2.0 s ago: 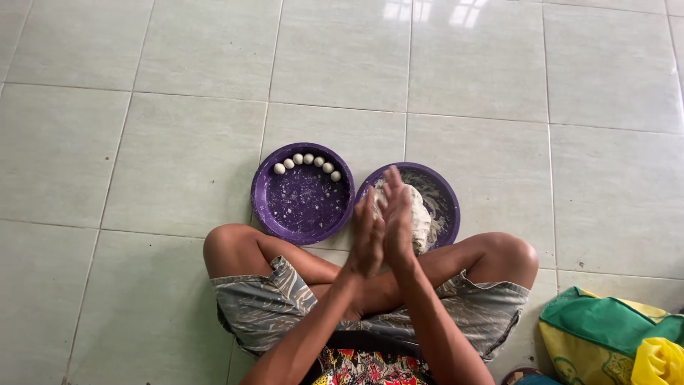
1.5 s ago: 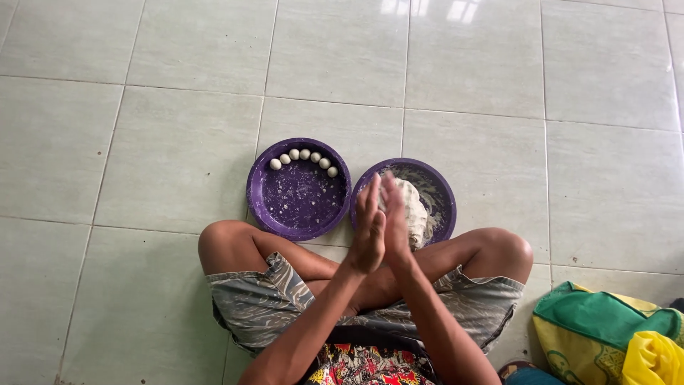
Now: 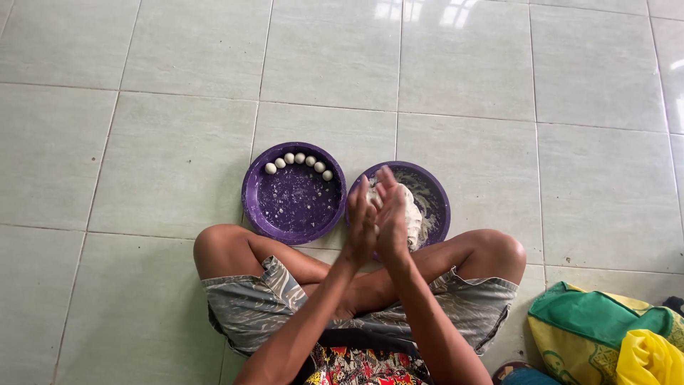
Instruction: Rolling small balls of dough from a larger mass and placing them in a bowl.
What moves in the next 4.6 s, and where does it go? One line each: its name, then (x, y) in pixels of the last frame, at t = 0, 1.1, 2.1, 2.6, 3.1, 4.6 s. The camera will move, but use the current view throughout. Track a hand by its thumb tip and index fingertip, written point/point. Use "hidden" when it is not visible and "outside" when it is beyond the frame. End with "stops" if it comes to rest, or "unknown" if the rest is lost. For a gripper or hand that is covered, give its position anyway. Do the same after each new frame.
small white dough ball: hidden hidden hidden hidden (353, 227) (330, 185)
left hand: (371, 208)/(365, 179) (375, 214)/(376, 184) (377, 220)/(378, 183) (358, 203)/(357, 171) (299, 185)/(293, 153) (352, 230)/(352, 213)
right hand: (403, 188)/(385, 166) (390, 197)/(370, 178) (396, 199)/(381, 178) (390, 199)/(373, 178) (369, 210)/(343, 211) (370, 229)/(361, 205)

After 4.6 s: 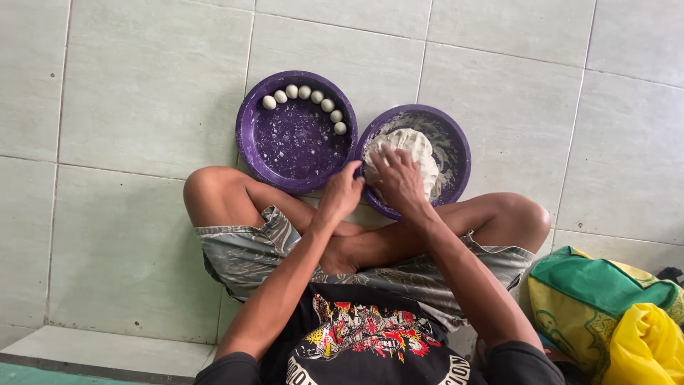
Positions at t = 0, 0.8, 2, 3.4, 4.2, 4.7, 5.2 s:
left hand: (362, 181)/(362, 162) (371, 196)/(358, 155) stops
right hand: (380, 181)/(373, 153) (373, 172)/(379, 159) (395, 184)/(397, 162) (378, 184)/(391, 183) (390, 183)/(394, 171) (422, 154)/(413, 142) (419, 143)/(418, 129)

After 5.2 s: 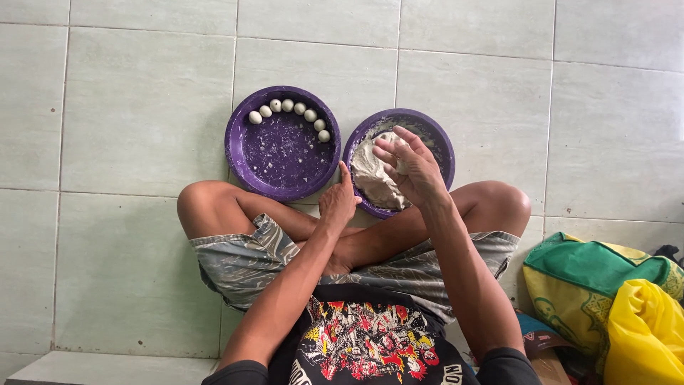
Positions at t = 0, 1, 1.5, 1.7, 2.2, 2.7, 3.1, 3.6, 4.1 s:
left hand: (361, 199)/(342, 162) (360, 200)/(340, 163) (359, 200)/(340, 163) (360, 200)/(341, 164) (359, 199)/(340, 163) (357, 134)/(347, 116) (366, 172)/(366, 127) (377, 203)/(382, 140) (344, 176)/(347, 128)
right hand: (395, 141)/(394, 129) (399, 149)/(395, 153) (383, 153)/(383, 156) (398, 153)/(393, 157) (388, 161)/(393, 142) (366, 176)/(373, 139) (396, 166)/(367, 140) (402, 169)/(385, 133) (379, 176)/(370, 144)

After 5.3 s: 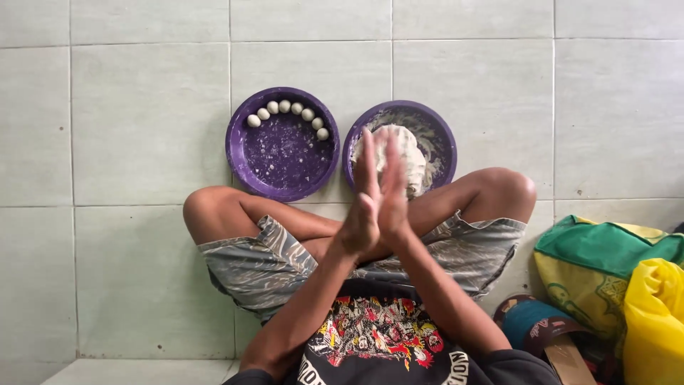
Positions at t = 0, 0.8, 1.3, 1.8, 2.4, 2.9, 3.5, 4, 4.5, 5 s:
small white dough ball: hidden hidden hidden (371, 200) (367, 203) (377, 200) (385, 201) (365, 209) (364, 206) (365, 192)
left hand: (368, 196)/(377, 132) (354, 180)/(350, 128) (368, 179)/(352, 128) (357, 189)/(350, 134) (348, 185)/(345, 124) (349, 203)/(356, 129) (364, 208)/(369, 140) (326, 193)/(334, 116) (350, 192)/(353, 139) (342, 174)/(344, 121)
right hand: (384, 188)/(370, 154) (402, 177)/(389, 120) (394, 172)/(388, 133) (390, 172)/(376, 133) (408, 180)/(385, 129) (407, 156)/(394, 117) (433, 148)/(412, 107) (380, 180)/(364, 144) (407, 160)/(383, 122) (381, 173)/(362, 145)

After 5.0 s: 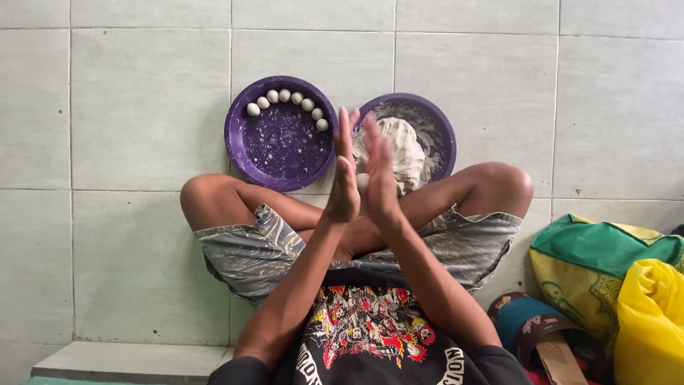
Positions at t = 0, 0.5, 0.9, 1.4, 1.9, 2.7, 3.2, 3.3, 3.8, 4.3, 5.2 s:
small white dough ball: (362, 182) (300, 172) (287, 162) (274, 153) (264, 146) (239, 142) hidden hidden hidden hidden (268, 128)
left hand: (339, 162)/(343, 110) (331, 153)/(336, 100) (336, 151)/(335, 104) (347, 161)/(340, 113) (286, 140)/(274, 107) (357, 179)/(351, 144) (356, 159)/(358, 112) (336, 146)/(336, 104) (348, 181)/(344, 136) (323, 164)/(323, 115) (321, 148)/(313, 132)
right hand: (378, 163)/(361, 135) (372, 160)/(354, 135) (373, 158)/(352, 134) (385, 145)/(358, 121) (357, 170)/(347, 145) (370, 136)/(350, 131) (360, 167)/(354, 145) (361, 173)/(352, 153) (381, 141)/(371, 111) (350, 159)/(337, 158) (349, 157)/(344, 146)

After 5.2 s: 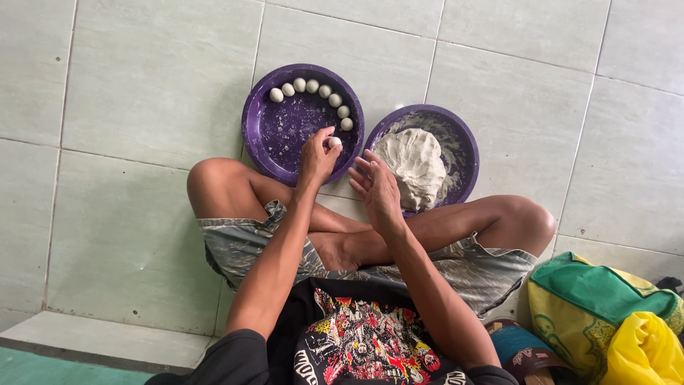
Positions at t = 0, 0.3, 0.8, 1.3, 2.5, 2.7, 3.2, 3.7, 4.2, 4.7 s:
small white dough ball: (335, 142) (342, 133) (363, 114) stops
left hand: (339, 145)/(333, 127) (345, 142)/(332, 121) (341, 144)/(336, 124) (347, 169)/(341, 156) (381, 170)/(360, 163) (373, 173)/(358, 163) stops
right hand: (373, 164)/(368, 151) (375, 164)/(368, 151) (381, 170)/(374, 156) (390, 173)/(390, 156) (379, 170)/(405, 162) (385, 174)/(396, 171) (384, 180)/(389, 174) (397, 178)/(407, 162) (399, 186)/(401, 167) (402, 190)/(398, 181)

